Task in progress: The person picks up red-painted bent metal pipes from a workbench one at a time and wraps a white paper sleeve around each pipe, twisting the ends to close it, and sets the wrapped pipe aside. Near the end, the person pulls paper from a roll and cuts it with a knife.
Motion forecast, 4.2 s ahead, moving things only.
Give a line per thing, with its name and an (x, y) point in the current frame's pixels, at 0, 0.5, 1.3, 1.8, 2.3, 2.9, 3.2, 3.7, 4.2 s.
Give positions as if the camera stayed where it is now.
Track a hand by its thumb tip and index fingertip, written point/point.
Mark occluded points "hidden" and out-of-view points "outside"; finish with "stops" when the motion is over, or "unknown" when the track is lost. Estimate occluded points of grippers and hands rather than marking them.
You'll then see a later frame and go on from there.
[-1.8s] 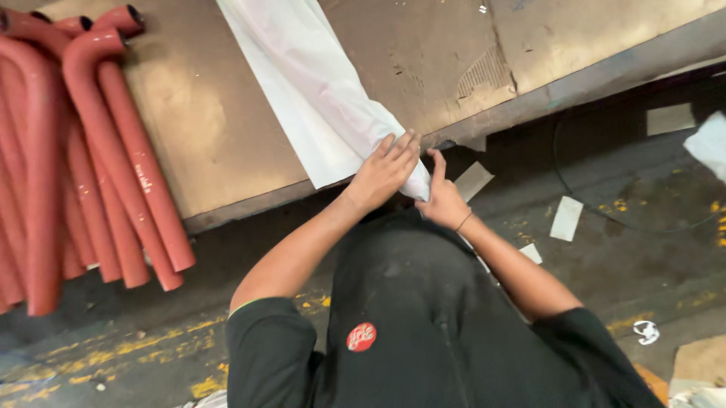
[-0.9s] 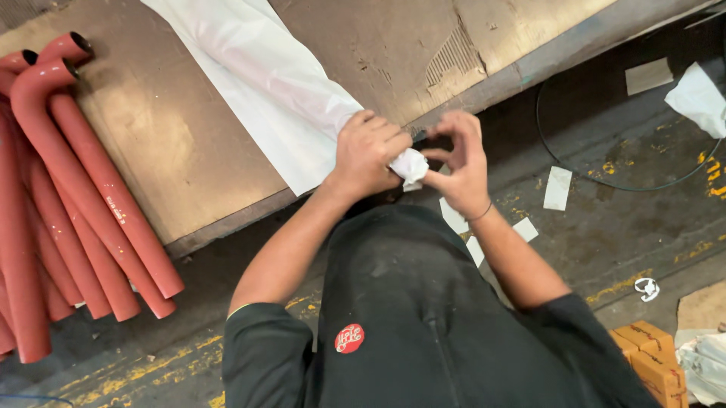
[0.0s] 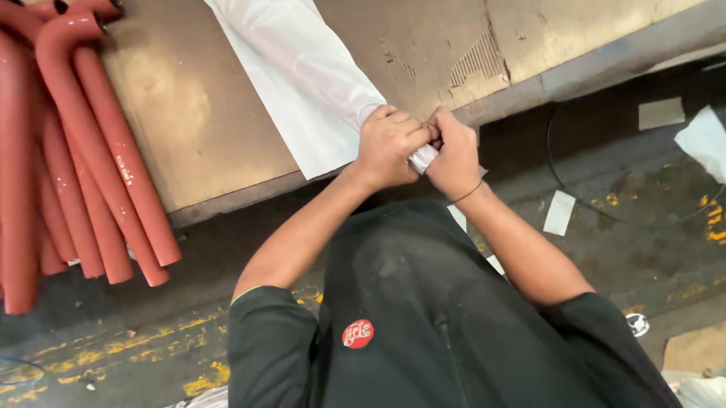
bent pipe in white paper sleeve: (318, 68) (302, 68) outside (14, 149) (69, 144) (75, 172) (94, 185) (75, 145) (114, 110)
left hand: (417, 156)/(425, 143) (385, 180)/(339, 142) outside outside outside outside (0, 142)/outside (46, 148)/outside (70, 118)/outside
right hand: (414, 135)/(435, 133) (390, 159)/(376, 164) (307, 119)/(267, 72) (47, 94)/outside (74, 86)/(61, 79) (98, 154)/(36, 124) (116, 163)/(97, 142) (143, 160)/(130, 137) (183, 151)/(173, 115)

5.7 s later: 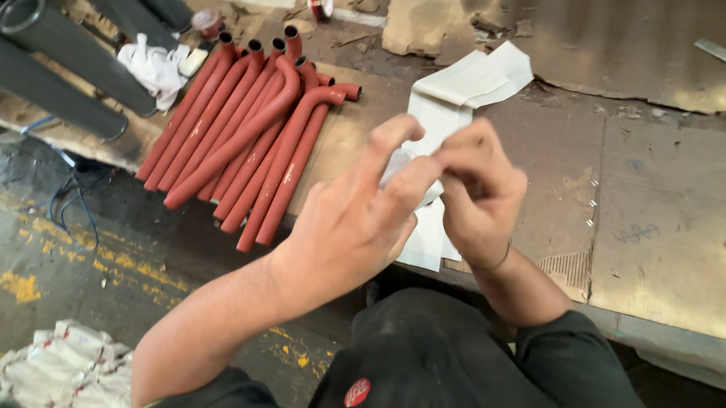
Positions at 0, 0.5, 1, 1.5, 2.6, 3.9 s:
bent pipe in white paper sleeve: (403, 176) (492, 221) (596, 229) hidden hidden hidden
red bent metal pipe: (279, 168) (279, 168) (279, 168) (279, 168) (279, 168) (487, 251)
white paper sleeve: (437, 122) (437, 122) (437, 122) (425, 165) (402, 143) (415, 135)
left hand: (400, 208)/(430, 158) (518, 187)/(585, 117) (458, 207)/(478, 161) (404, 273)/(420, 233) (387, 242)/(392, 211) (434, 223)/(421, 224)
right hand: (433, 175)/(431, 170) (454, 277)/(497, 208) (608, 337)/(632, 333) (565, 190)/(587, 174) (330, 192)/(334, 178) (459, 330)/(466, 323)

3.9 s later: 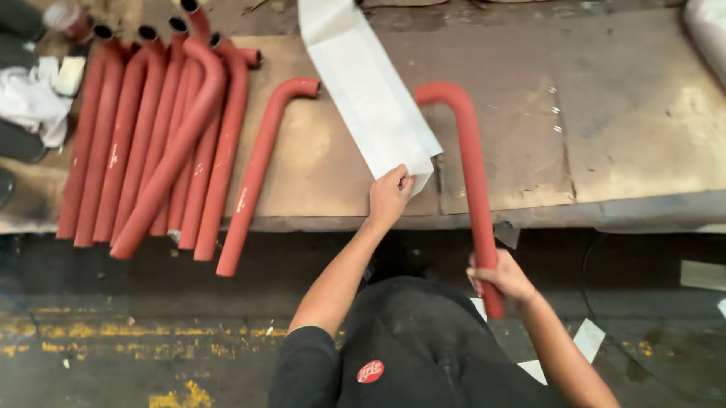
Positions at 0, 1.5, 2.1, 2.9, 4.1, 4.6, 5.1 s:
red bent metal pipe: (475, 187) (514, 236) (507, 222) (490, 202) hidden hidden hidden
white paper sleeve: (363, 91) (397, 97) (393, 82) (468, 133) (396, 150) (403, 144) (410, 151)
left hand: (415, 177)/(402, 182) (461, 154)/(466, 155) (476, 143)/(475, 137) (506, 256)/(510, 253) (431, 169)/(420, 163) (423, 159)/(385, 155) (462, 238)/(469, 198)
right hand: (471, 270)/(474, 261) (523, 332)/(520, 310) (535, 321)/(542, 303) (538, 265)/(502, 260) (525, 256)/(491, 280) (496, 289)/(475, 260) (501, 291)/(499, 277)

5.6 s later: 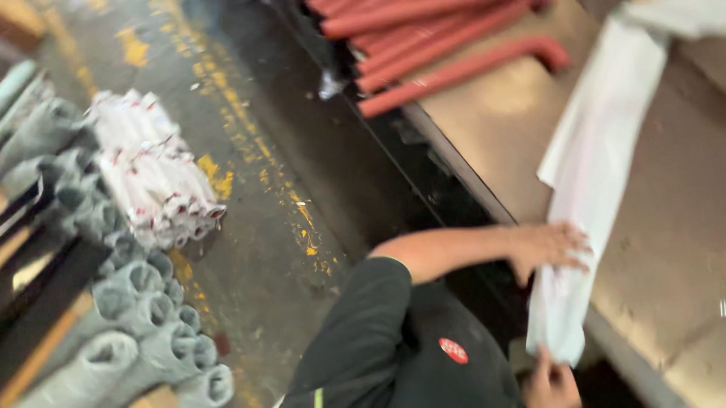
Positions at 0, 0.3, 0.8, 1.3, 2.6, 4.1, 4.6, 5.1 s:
white paper sleeve: (596, 170) (602, 147) (605, 136) (605, 139) (603, 148) (593, 163) (570, 211) (526, 175)
left hand: (515, 282)/(586, 272) (530, 273)/(587, 268) (555, 294)/(579, 302) (558, 301)/(574, 306) (558, 319)/(585, 317) (557, 338)/(581, 340) (511, 281)/(505, 264) (527, 161)/(534, 123)
right hand: (542, 341)/(547, 358) (543, 313)/(590, 316) (536, 310)/(542, 295) (544, 318)/(557, 333) (571, 319)/(591, 308) (558, 322)/(570, 326) (498, 315)/(494, 314) (527, 365)/(542, 347)

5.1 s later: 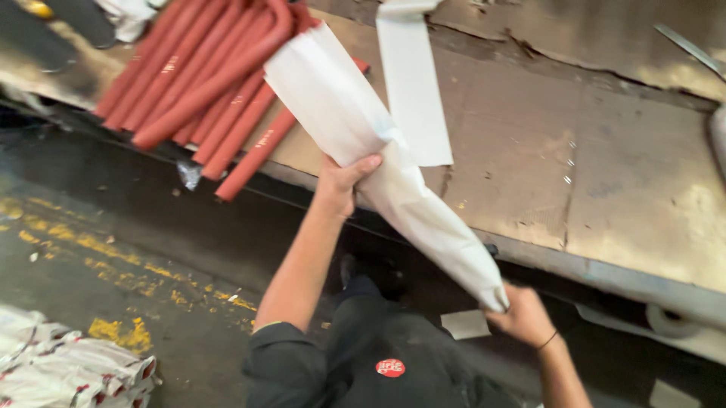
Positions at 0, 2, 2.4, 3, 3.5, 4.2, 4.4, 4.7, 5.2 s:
white paper sleeve: (386, 170) hidden (434, 188) (470, 119) (449, 132) (438, 195) (478, 243) (675, 250) hidden
white paper sleeve: (411, 79) (411, 79) (411, 79) (411, 79) (411, 79) (411, 79) (411, 79) (405, 64) (419, 88)
left hand: (374, 165)/(361, 131) (401, 123)/(389, 111) (451, 142)/(440, 126) (472, 82)/(463, 71) (484, 67)/(471, 57) (471, 101)/(464, 89) (449, 135)/(452, 104) (421, 182)/(422, 145) (421, 184)/(423, 177)

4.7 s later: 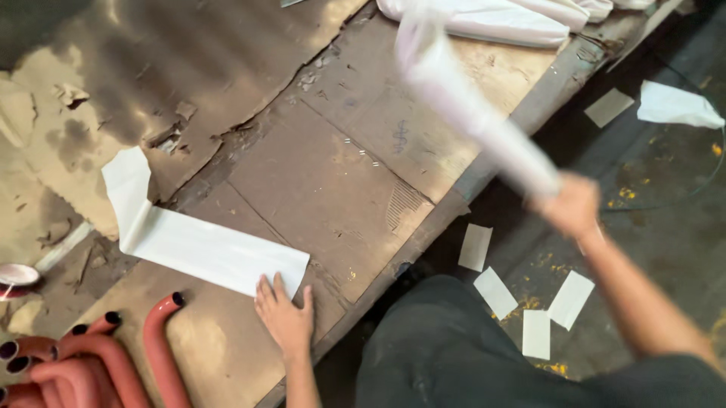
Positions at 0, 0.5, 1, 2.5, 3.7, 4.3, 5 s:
red bent metal pipe with white marking: (166, 374) (166, 374) (166, 374) (401, 232) hidden hidden hidden
white paper sleeve: (193, 244) (230, 229) (228, 230) (231, 223) (296, 227) (279, 271) (263, 272)
left hand: (310, 290)/(276, 274) (314, 285)/(309, 279) (303, 294)/(300, 297) (306, 232)/(301, 229) (454, 315)/(466, 302) (300, 278)/(310, 262) (316, 258)/(315, 259)
right hand: (531, 203)/(542, 188) (320, 211)/(318, 202) outside (476, 293)/(470, 277) (413, 258)/(389, 260) (441, 309)/(416, 297) (448, 310)/(426, 273)

